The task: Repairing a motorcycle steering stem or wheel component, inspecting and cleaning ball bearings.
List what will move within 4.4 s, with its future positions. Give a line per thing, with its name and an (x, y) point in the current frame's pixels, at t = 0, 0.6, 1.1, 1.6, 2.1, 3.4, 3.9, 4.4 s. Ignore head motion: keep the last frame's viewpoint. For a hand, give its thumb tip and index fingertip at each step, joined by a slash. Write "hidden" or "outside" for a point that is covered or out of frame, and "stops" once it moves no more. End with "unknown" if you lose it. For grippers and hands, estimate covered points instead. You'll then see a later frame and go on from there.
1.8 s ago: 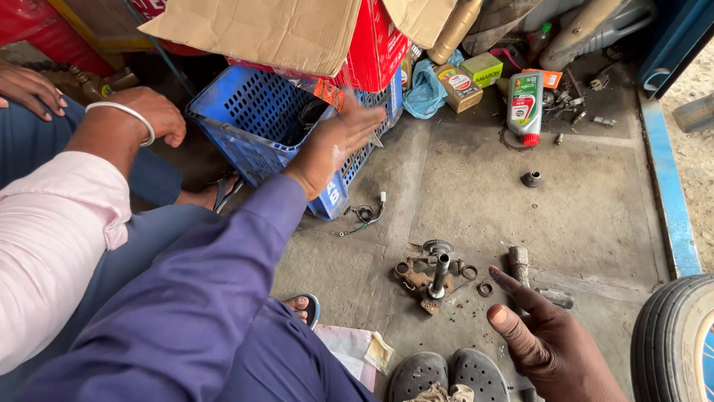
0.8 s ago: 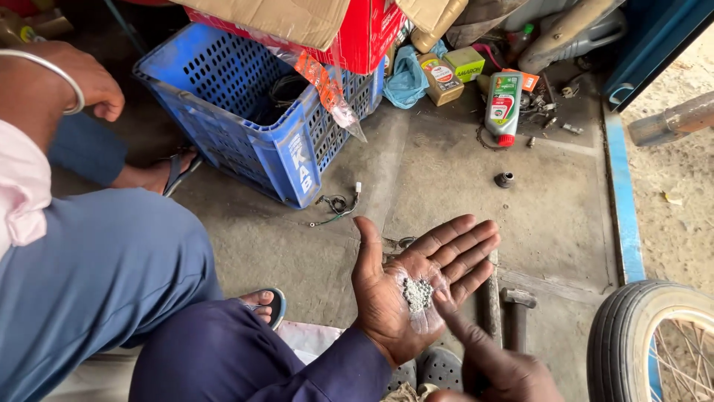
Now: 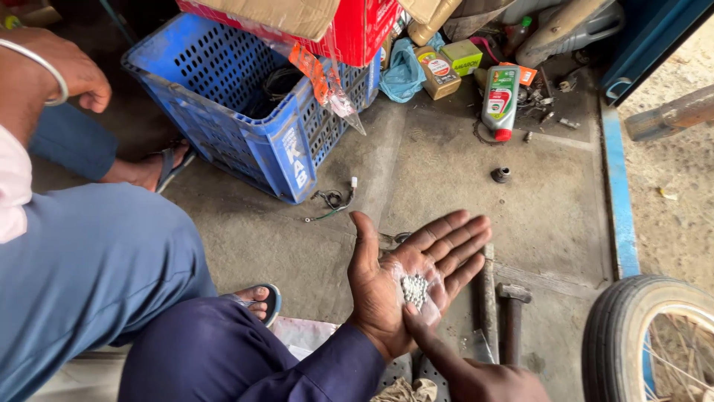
bunch of greased ball bearings: (414, 290) (417, 289) (414, 292) (410, 287) (396, 282) (404, 285) (347, 257) (337, 246)
left hand: (348, 213)/(471, 216) (346, 210)/(472, 211) (352, 213)/(472, 218) (349, 214)/(463, 216) (335, 221)/(431, 216) (347, 220)/(433, 226) (318, 186)/(375, 183) (289, 172)/(364, 172)
right hand: (444, 366)/(421, 316) (431, 386)/(449, 318) (420, 379)/(426, 317) (412, 401)/(416, 323) (478, 355)/(421, 319) (554, 330)/(424, 313) (435, 308)/(425, 290) (403, 307)/(415, 280)

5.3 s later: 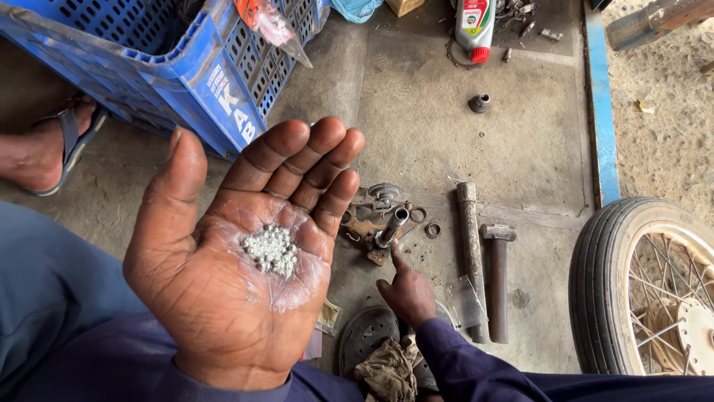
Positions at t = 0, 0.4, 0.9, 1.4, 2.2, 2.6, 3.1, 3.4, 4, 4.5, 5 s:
bunch of greased ball bearings: (271, 249) (277, 254) (345, 270) (374, 273) (365, 274) (362, 270) (312, 231) stops
left hand: (168, 144)/(298, 132) (182, 149)/(303, 142) (212, 175)/(405, 135) (272, 179)/(442, 160) (281, 195)/(415, 171) (271, 192)/(399, 173) (197, 162)/(338, 131) (194, 154)/(338, 123) (192, 156)/(343, 139) stops
right hand: (382, 284)/(401, 236) (396, 275)/(413, 236) (450, 327)/(444, 268) (403, 368)/(393, 301) (380, 396)/(388, 299) (434, 357)/(397, 293) (417, 259)/(412, 235) (402, 260)/(402, 229) (396, 267)/(397, 229) (407, 267)/(401, 223) (403, 268)/(397, 227)

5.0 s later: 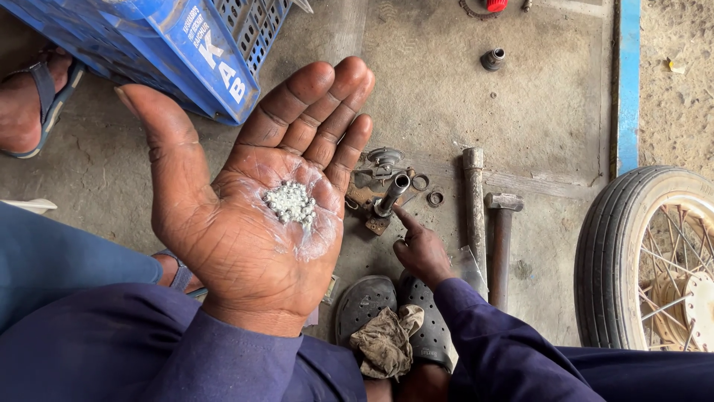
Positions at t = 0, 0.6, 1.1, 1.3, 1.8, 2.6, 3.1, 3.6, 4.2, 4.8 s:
bunch of greased ball bearings: (290, 202) (289, 205) (343, 217) (350, 216) (352, 220) (329, 202) (313, 183) (300, 183) (302, 183) (306, 183)
left hand: (133, 117)/(322, 91) (126, 119)/(317, 90) (207, 115)/(402, 77) (221, 118)/(415, 83) (234, 117)/(421, 91) (219, 114)/(371, 91) (197, 98)/(348, 77) (176, 105)/(330, 70) (178, 106)/(338, 68) (182, 107)/(346, 76)
right hand: (402, 246)/(397, 203) (413, 238)/(415, 197) (503, 173)/(510, 126) (431, 288)/(429, 229) (387, 303)/(385, 249) (491, 238)/(442, 189) (408, 222)/(404, 199) (388, 231)/(391, 196) (398, 230)/(393, 191) (401, 225)/(394, 186)

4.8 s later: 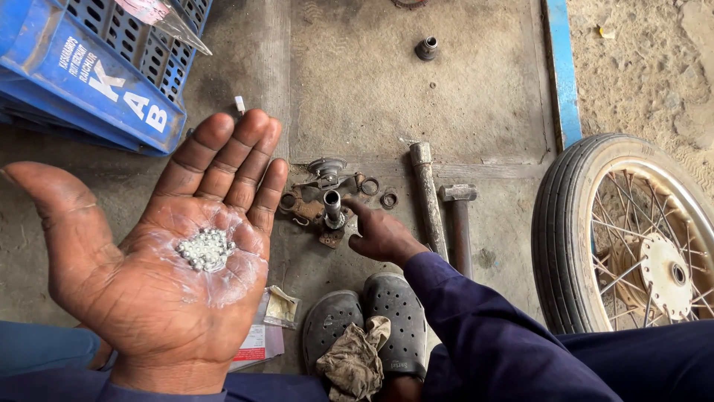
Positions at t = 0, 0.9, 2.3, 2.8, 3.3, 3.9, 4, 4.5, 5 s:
bunch of greased ball bearings: (206, 249) (198, 246) (229, 259) (252, 278) (254, 276) (251, 267) (249, 268) (219, 235) (199, 229)
left hand: (33, 188)/(224, 128) (11, 191)/(212, 121) (31, 188)/(254, 109) (69, 194)/(312, 130) (82, 189)/(320, 132) (100, 200)/(294, 136) (98, 204)/(288, 140) (47, 182)/(237, 108) (13, 174)/(214, 96)
right hand: (357, 241)/(346, 201) (359, 229)/(349, 186) (402, 164)/(404, 138) (296, 395)/(297, 263) (292, 392)/(290, 282) outside/(292, 292) outside/(294, 295) (389, 253)/(368, 219) (354, 253)/(351, 226)

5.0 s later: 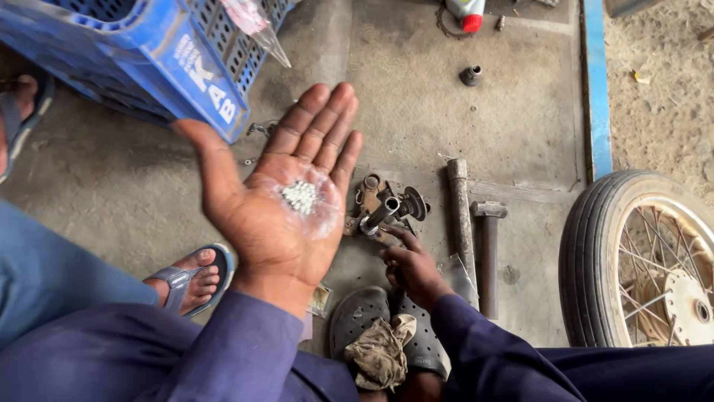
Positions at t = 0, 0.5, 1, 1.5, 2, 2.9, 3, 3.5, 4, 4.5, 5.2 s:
bunch of greased ball bearings: (299, 197) (293, 199) (290, 196) (287, 194) (290, 192) (287, 193) (287, 193) (287, 193) (287, 191) (312, 198) (339, 216)
left hand: (179, 132)/(329, 91) (173, 139)/(321, 99) (171, 142)/(315, 100) (168, 143)/(314, 99) (170, 144)/(314, 99) (164, 143)/(310, 98) (166, 143)/(309, 100) (167, 141)/(309, 105) (167, 138)/(309, 92) (189, 126)/(349, 81) (233, 141)/(387, 114)
right hand: (388, 254)/(386, 230) (377, 257)/(381, 224) (379, 261)/(381, 219) (387, 267)/(381, 218) (388, 267)/(381, 217) (387, 261)/(380, 221) (387, 263)/(379, 222) (387, 262)/(380, 221) (390, 261)/(385, 220) (406, 309)/(391, 278) (372, 290)/(349, 233)

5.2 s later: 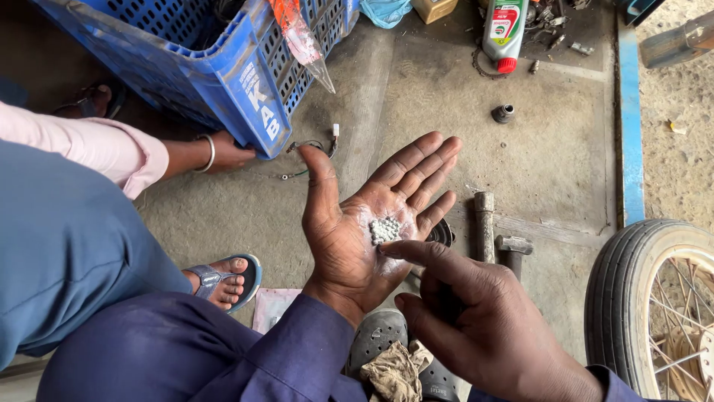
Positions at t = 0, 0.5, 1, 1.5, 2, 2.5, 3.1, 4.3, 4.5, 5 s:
bunch of greased ball bearings: (385, 231) (381, 227) (370, 220) (357, 209) (347, 217) (349, 208) (341, 206) (342, 202) (345, 202) (333, 197)
rusty steering stem with bracket: (437, 237) (437, 237) (437, 237) (437, 237) (437, 237) (437, 237) (437, 237) (437, 237) (437, 237) (405, 241)
left hand: (295, 152)/(439, 136) (293, 151)/(435, 133) (280, 148)/(412, 129) (265, 145)/(393, 116) (246, 152)/(393, 116) (259, 149)/(401, 115) (258, 153)/(392, 111) (253, 147)/(392, 106) (249, 145)/(391, 107) (226, 143)/(367, 106)
right hand: (410, 308)/(391, 249) (402, 312)/(389, 257) (437, 305)/(404, 253) (466, 267)/(444, 253) (416, 272)/(416, 242) (411, 275)/(412, 238) (410, 277)/(409, 233) (410, 267)/(419, 234) (405, 241)/(432, 205) (400, 246)/(390, 208)

